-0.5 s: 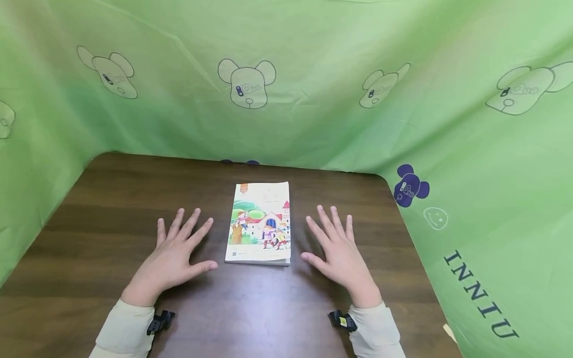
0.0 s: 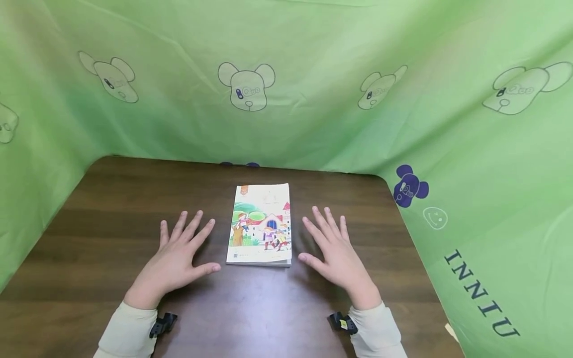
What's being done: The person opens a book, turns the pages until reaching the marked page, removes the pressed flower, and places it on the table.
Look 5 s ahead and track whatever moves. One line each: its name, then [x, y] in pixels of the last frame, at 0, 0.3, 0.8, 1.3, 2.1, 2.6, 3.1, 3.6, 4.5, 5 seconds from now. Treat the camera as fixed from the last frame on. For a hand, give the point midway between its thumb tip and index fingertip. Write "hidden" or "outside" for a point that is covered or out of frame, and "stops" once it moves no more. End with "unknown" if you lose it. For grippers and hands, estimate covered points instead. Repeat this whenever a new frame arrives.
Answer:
illustrated paperback book: [261, 224] [261, 224] [261, 224] [260, 224] [260, 225] [260, 225] [261, 225] [261, 226] [248, 224] [241, 223]
left hand: [231, 243] [233, 244] [246, 245] [260, 244] [274, 252] [273, 253] [273, 249] [264, 239] [230, 226] [224, 232]
right hand: [316, 238] [314, 238] [296, 243] [287, 246] [291, 254] [292, 253] [291, 247] [300, 231] [288, 249] [287, 251]

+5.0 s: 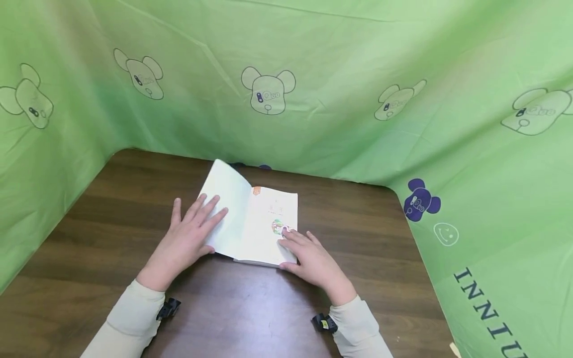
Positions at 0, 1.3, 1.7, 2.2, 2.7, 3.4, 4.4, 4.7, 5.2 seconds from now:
left hand: [235, 230] [250, 251] [254, 247] [266, 252] [269, 251] [261, 228] [258, 215] [252, 220] [246, 230]
right hand: [295, 254] [302, 259] [305, 259] [305, 250] [304, 240] [313, 228] [304, 240] [302, 242] [296, 248]

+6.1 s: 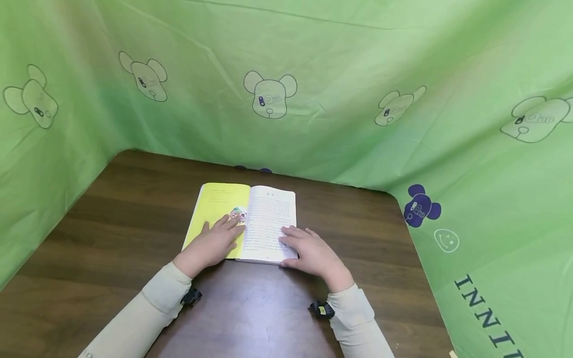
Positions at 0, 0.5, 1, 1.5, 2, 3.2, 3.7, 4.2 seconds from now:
left hand: [256, 236] [254, 239] [254, 241] [266, 252] [263, 234] [257, 233] [257, 250] [254, 245]
right hand: [296, 251] [301, 255] [302, 252] [302, 240] [308, 223] [293, 255] stops

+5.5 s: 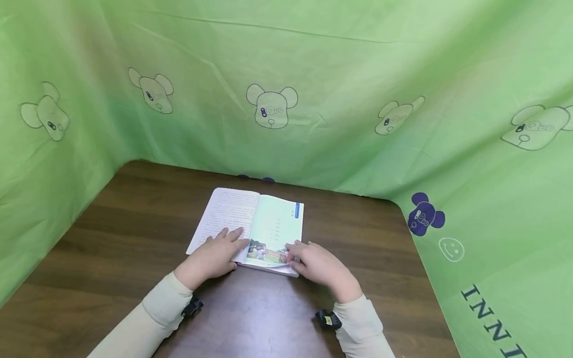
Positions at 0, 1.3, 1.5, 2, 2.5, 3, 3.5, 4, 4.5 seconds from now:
left hand: [258, 253] [264, 247] [261, 233] [260, 226] [262, 233] [258, 245] [266, 255] [269, 258] [275, 263]
right hand: [305, 264] [308, 234] [312, 229] [303, 246] [294, 263] [298, 263] [305, 265] [308, 265] [307, 252]

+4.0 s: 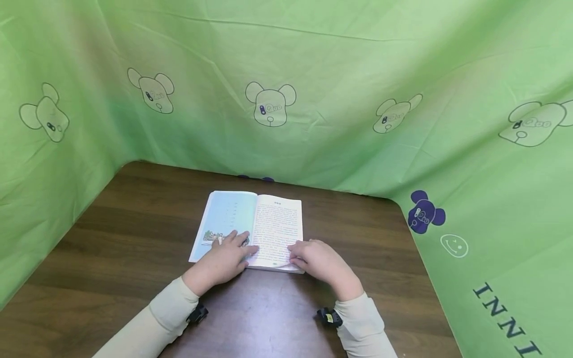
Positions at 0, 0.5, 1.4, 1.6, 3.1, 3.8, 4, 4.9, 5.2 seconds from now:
left hand: [268, 254] [274, 259] [265, 234] [265, 228] [263, 250] [261, 249] [262, 249] [273, 257] [273, 256]
right hand: [306, 261] [306, 248] [311, 240] [305, 251] [305, 261] [302, 261] [305, 263] [308, 248] [307, 243]

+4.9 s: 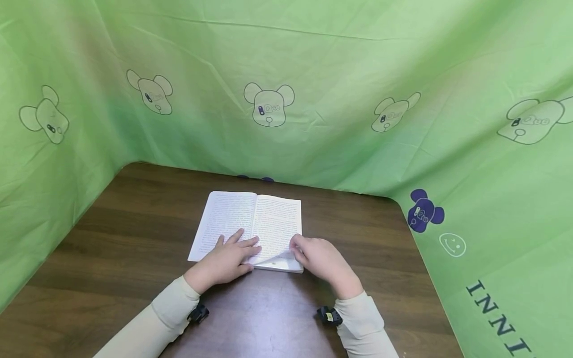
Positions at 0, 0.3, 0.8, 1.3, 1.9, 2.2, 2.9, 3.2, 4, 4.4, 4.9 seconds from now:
left hand: [273, 257] [273, 257] [269, 243] [264, 230] [263, 236] [261, 238] [257, 242] [260, 245] [271, 256] [270, 256] [267, 251]
right hand: [308, 249] [307, 244] [313, 231] [303, 255] [303, 260] [304, 261] [308, 261] [310, 263] [308, 243] [307, 240] [315, 229]

